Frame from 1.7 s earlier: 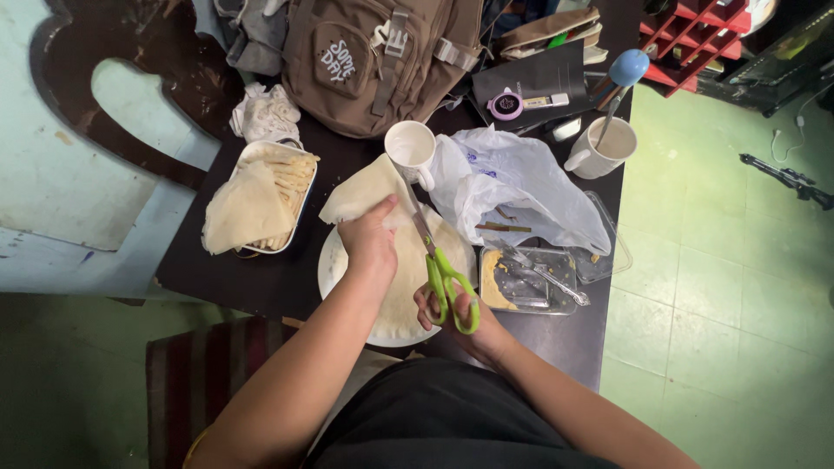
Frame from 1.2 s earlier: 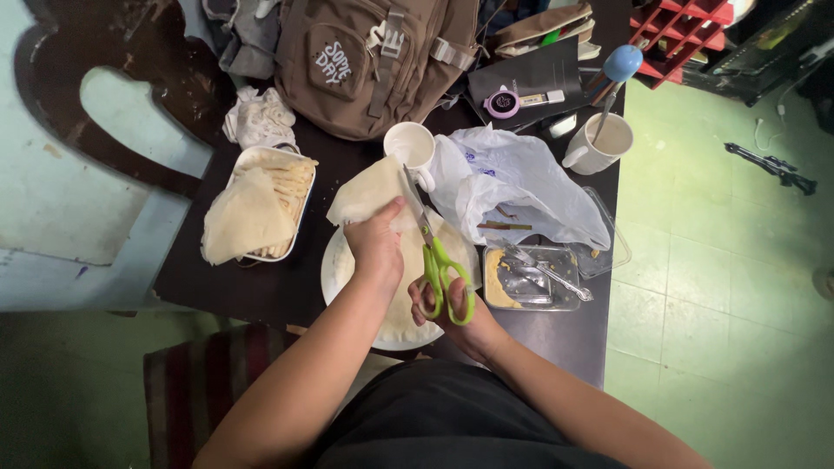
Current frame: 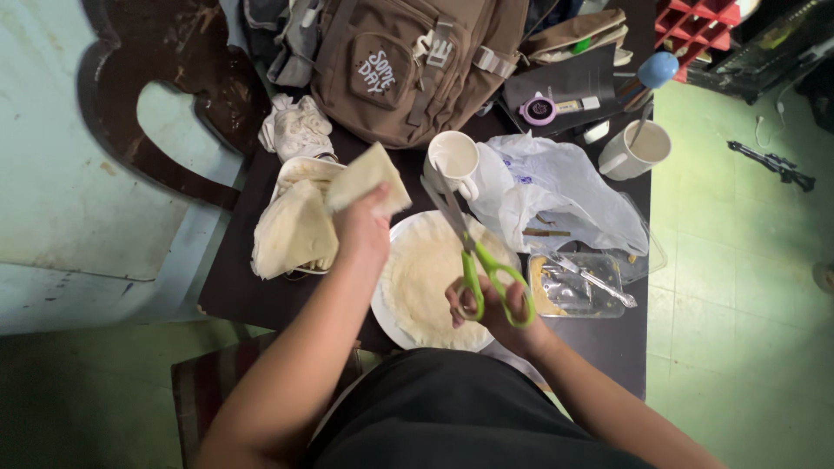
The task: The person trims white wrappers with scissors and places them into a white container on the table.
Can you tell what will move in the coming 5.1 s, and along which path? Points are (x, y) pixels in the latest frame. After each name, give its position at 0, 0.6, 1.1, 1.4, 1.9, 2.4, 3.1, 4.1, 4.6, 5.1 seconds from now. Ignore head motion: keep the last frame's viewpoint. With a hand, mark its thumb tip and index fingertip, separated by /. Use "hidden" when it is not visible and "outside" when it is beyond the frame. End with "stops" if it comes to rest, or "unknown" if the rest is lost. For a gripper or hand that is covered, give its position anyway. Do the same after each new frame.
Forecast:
green-handled scissors: (472, 248) (484, 249) (481, 255) (491, 249) (483, 253) (479, 243) (435, 230) (398, 244) (423, 244) (482, 251)
thin white wrapper: (367, 181) (366, 171) (367, 171) (383, 171) (394, 174) (404, 186) (399, 189) (312, 224) (311, 221) (293, 228)
left hand: (384, 186)/(363, 170) (383, 173)/(363, 157) (384, 174)/(364, 158) (400, 181)/(374, 163) (413, 185)/(393, 165) (424, 197)/(410, 174) (419, 205)/(418, 186) (307, 212)/(307, 217) (302, 213)/(293, 193) (408, 238)/(405, 234)
right hand: (525, 284)/(475, 306) (509, 302)/(468, 318) (510, 306)/(467, 321) (510, 291)/(467, 311) (475, 293)/(450, 310) (487, 280)/(441, 296) (473, 256)/(433, 279) (432, 269)/(431, 286) (454, 269)/(452, 286) (481, 287)/(484, 297)

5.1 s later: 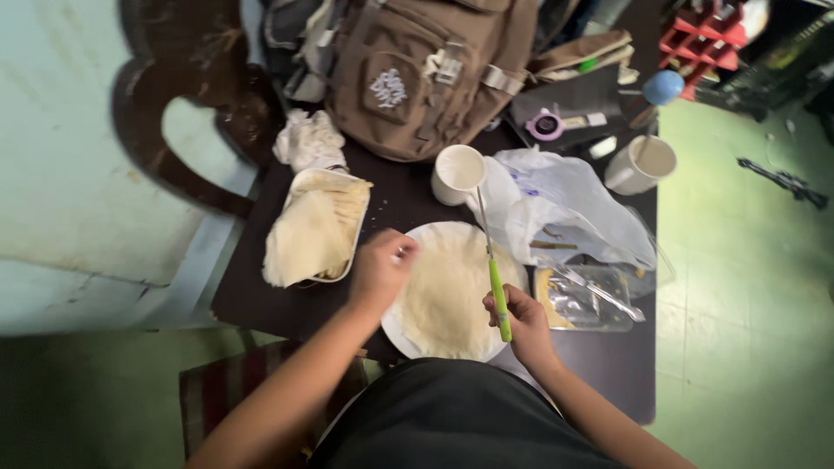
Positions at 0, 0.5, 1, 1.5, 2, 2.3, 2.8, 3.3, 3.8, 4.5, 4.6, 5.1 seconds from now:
green-handled scissors: (493, 264) (641, 297) (709, 328) outside outside outside (832, 377) (608, 318) stops
thin white wrapper: (452, 289) (452, 289) (452, 289) (452, 289) (452, 289) (439, 280) (471, 284) (470, 287) (470, 285) (456, 280) (460, 268) (462, 283)
left hand: (416, 251)/(413, 247) (458, 278)/(456, 273) (494, 338)/(483, 321) (473, 329)/(468, 325) (495, 314)/(487, 309) (480, 303)/(477, 302) (437, 277)/(441, 271) (420, 262)/(448, 249) (431, 301)/(434, 286) (401, 278)/(406, 270) (404, 284)/(411, 277) (465, 284)/(472, 275)
right hand: (488, 301)/(490, 311) (558, 326)/(576, 336) (570, 325)/(587, 327) (571, 337)/(569, 315) (574, 348)/(571, 331) (578, 350)/(573, 333) (563, 342)/(561, 327) (523, 296)/(515, 263) (513, 260)/(505, 258) (495, 268)/(514, 268) (496, 266)/(511, 257) (445, 241)/(445, 244)

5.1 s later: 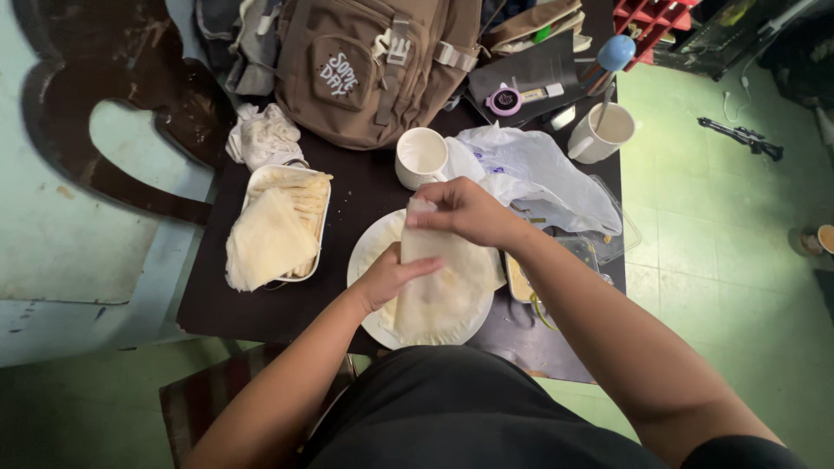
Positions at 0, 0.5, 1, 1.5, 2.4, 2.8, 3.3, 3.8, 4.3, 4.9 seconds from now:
thin white wrapper: (433, 263) (418, 257) (421, 258) (424, 257) (430, 257) (436, 266) (446, 241) (456, 263) (447, 266) (440, 270)
left hand: (439, 264)/(447, 254) (395, 231)/(423, 224) (411, 241)/(429, 231) (408, 242)/(422, 226) (393, 230)/(415, 222) (415, 263)/(399, 223) (417, 261)/(416, 246) (440, 262)/(444, 250) (433, 268)/(433, 265) (435, 266)/(408, 235)
right hand: (411, 223)/(412, 225) (453, 249)/(454, 247) (448, 255)/(462, 245) (464, 248)/(469, 250) (456, 254)/(456, 254) (461, 260)/(454, 250) (467, 248)/(470, 240) (475, 230)/(469, 232) (475, 237)/(479, 242) (462, 252)/(450, 255)

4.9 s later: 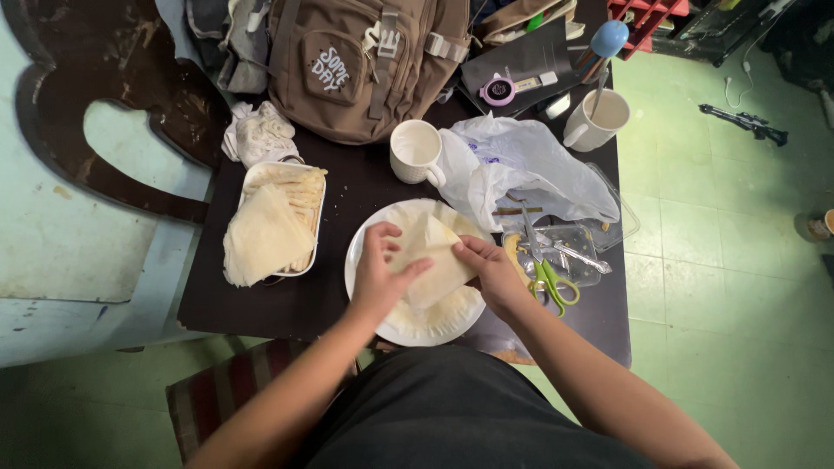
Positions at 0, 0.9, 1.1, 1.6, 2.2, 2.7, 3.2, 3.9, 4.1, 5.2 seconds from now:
green-handled scissors: (540, 264) (540, 264) (540, 264) (545, 261) (553, 263) (553, 257) (567, 269) (547, 278) stops
thin white wrapper: (435, 264) (440, 276) (449, 271) (444, 248) (465, 254) (448, 252) (429, 230) (425, 227) (425, 227) (452, 234)
left hand: (429, 260)/(402, 230) (437, 285)/(445, 272) (454, 286)/(454, 272) (453, 256)/(460, 254) (484, 266)/(479, 258) (465, 261)/(464, 259) (444, 234)/(444, 229) (444, 230)/(440, 219) (445, 231)/(439, 219) (474, 255)/(465, 237)
right hand: (458, 246)/(446, 249) (443, 252)/(443, 256) (451, 250)/(450, 254) (544, 279)/(559, 275) (561, 288)/(571, 288) (555, 286)/(566, 281) (632, 308)/(555, 308) (613, 294)/(554, 323) (620, 297)/(560, 326) (591, 312)/(546, 327)

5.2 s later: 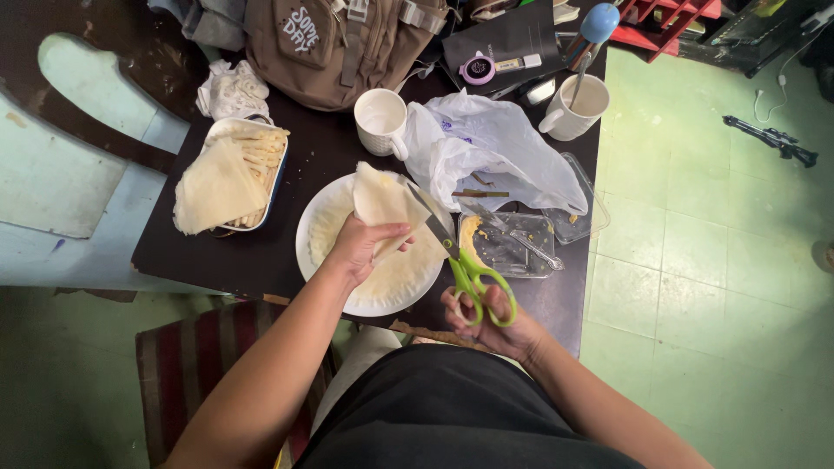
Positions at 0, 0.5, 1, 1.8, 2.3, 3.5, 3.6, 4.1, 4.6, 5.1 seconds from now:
green-handled scissors: (457, 255) (453, 256) (452, 256) (456, 240) (434, 266) (434, 233) (432, 232) (434, 218) (443, 263) (450, 262)
thin white wrapper: (387, 205) (396, 218) (402, 227) (373, 231) (332, 186) (375, 182) (374, 181) (380, 189) (341, 171) (349, 171)
left hand: (406, 227)/(403, 210) (417, 244)/(416, 227) (419, 254)/(419, 234) (397, 246)/(388, 246) (335, 189)/(333, 180) (408, 192)/(395, 172) (408, 193)/(397, 171) (410, 202)/(403, 180) (362, 171)/(358, 157) (365, 170)/(362, 151)
right hand: (503, 290)/(468, 305) (507, 289)/(457, 307) (500, 283)/(457, 306) (509, 269)/(450, 276) (487, 293)/(431, 304) (473, 261)/(417, 281) (472, 261)/(425, 280) (469, 247)/(428, 268) (505, 305)/(435, 309) (508, 309)/(438, 312)

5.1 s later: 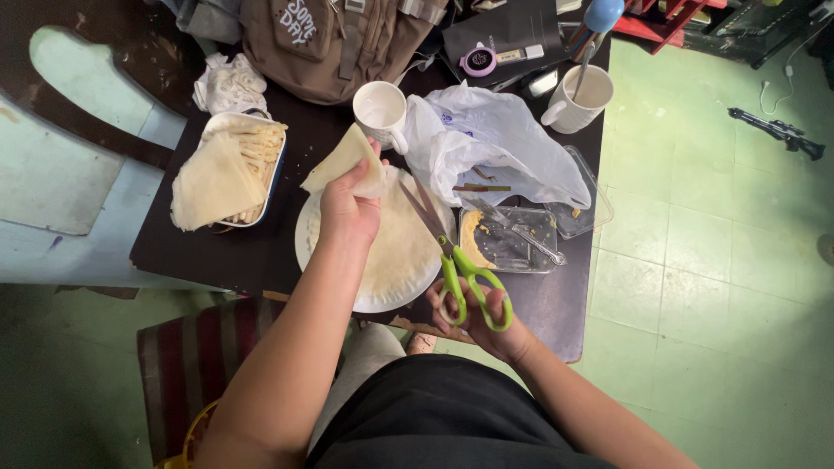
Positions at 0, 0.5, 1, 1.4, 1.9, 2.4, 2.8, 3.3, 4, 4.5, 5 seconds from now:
green-handled scissors: (450, 251) (438, 263) (438, 247) (435, 226) (434, 256) (443, 241) (448, 239) (447, 232) (440, 229) (442, 217) (443, 214)
thin white wrapper: (348, 162) (355, 163) (357, 163) (372, 160) (349, 155) (368, 150) (370, 145) (376, 146) (386, 154) (397, 165) (396, 183)
left hand: (364, 161)/(361, 141) (369, 162)/(369, 140) (375, 168)/(369, 140) (388, 168)/(385, 134) (361, 150)/(364, 128) (379, 149)/(380, 124) (382, 148)/(382, 121) (396, 158)/(402, 127) (405, 166)/(409, 137) (417, 181)/(424, 152) (419, 201)/(425, 176)
right hand: (508, 298)/(438, 302) (491, 310)/(436, 310) (486, 294)/(436, 302) (485, 283)/(436, 284) (471, 298)/(426, 300) (486, 293)/(444, 297) (495, 291)/(443, 289) (489, 291)/(436, 273) (469, 264)/(424, 277) (471, 255)/(428, 264) (464, 244)/(433, 257)

